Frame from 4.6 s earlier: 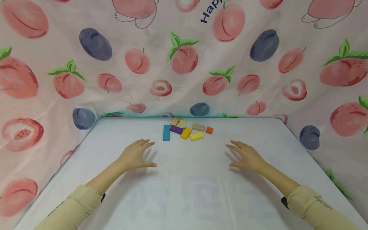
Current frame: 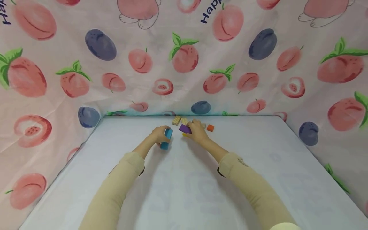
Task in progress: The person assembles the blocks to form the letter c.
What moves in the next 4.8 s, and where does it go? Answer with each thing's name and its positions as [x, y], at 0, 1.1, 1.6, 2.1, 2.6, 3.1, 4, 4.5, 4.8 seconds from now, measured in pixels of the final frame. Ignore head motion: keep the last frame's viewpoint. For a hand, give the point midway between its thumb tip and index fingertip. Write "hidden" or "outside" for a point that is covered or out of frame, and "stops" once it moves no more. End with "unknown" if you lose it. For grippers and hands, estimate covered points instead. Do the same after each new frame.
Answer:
blue block: [167, 139] [168, 157] [170, 161] stops
purple block: [186, 129] [194, 150] [192, 159] [190, 165] [188, 171] [184, 183] [180, 186] [173, 182] [171, 181]
left hand: [171, 135] [173, 151] [174, 156] [174, 155] [170, 154] [168, 164] stops
right hand: [187, 131] [197, 152] [194, 162] [192, 166] [190, 173] [183, 184] [184, 190] [177, 188] [176, 187]

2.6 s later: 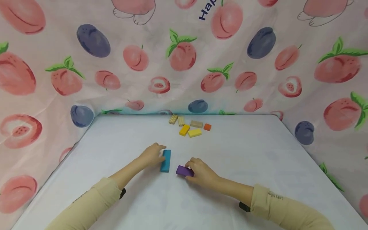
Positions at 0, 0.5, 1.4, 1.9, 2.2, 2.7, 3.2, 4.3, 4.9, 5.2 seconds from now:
purple block: [185, 172] [181, 184] [177, 187] [170, 183] stops
left hand: [166, 153] [165, 165] stops
right hand: [187, 173] [180, 185] [181, 191] [174, 188] [173, 188] [173, 186] [173, 186] [179, 161] [188, 144] [188, 137]

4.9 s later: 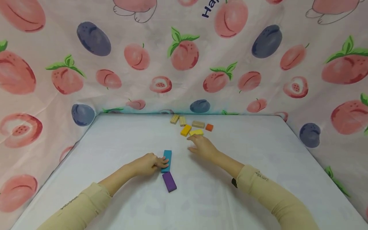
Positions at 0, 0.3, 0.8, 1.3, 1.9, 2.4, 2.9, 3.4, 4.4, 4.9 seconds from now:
golden yellow block: [186, 130] [186, 130] [186, 130] [186, 130] [185, 130] [184, 131] [185, 135] [182, 138] [175, 143] [174, 146]
left hand: [164, 166] [164, 165] [165, 166] [165, 167] [165, 167] [170, 171] stops
right hand: [189, 144] [189, 137] [188, 130] [186, 128] [186, 132] [185, 133] [186, 136] [182, 140] [176, 143] [173, 146]

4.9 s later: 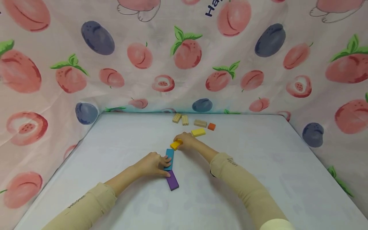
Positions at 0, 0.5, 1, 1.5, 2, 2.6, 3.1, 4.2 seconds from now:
right hand: [176, 145] [177, 145] [176, 145] [176, 145] [176, 144] [178, 143] [182, 138] [195, 131]

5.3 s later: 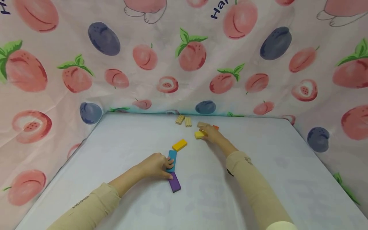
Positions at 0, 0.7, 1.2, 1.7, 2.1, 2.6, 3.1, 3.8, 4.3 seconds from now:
light yellow block: [201, 135] [196, 134] [193, 136] [192, 139] stops
right hand: [201, 135] [196, 134] [195, 137] [193, 139] [193, 140] [193, 140] [193, 136] [188, 123] [186, 122]

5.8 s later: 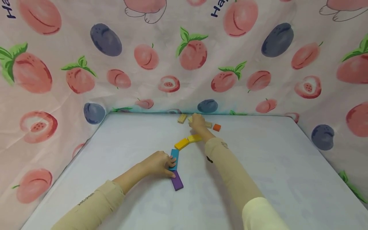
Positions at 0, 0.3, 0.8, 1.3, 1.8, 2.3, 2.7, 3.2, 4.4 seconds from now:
pale striped wooden block: [191, 119] [192, 120] [190, 123] [193, 131] [198, 145] [196, 164] [195, 172] [193, 183] [187, 197]
right hand: [192, 122] [193, 122] [192, 125] [194, 133] [200, 145] [197, 164] [196, 173] [194, 183] [187, 199]

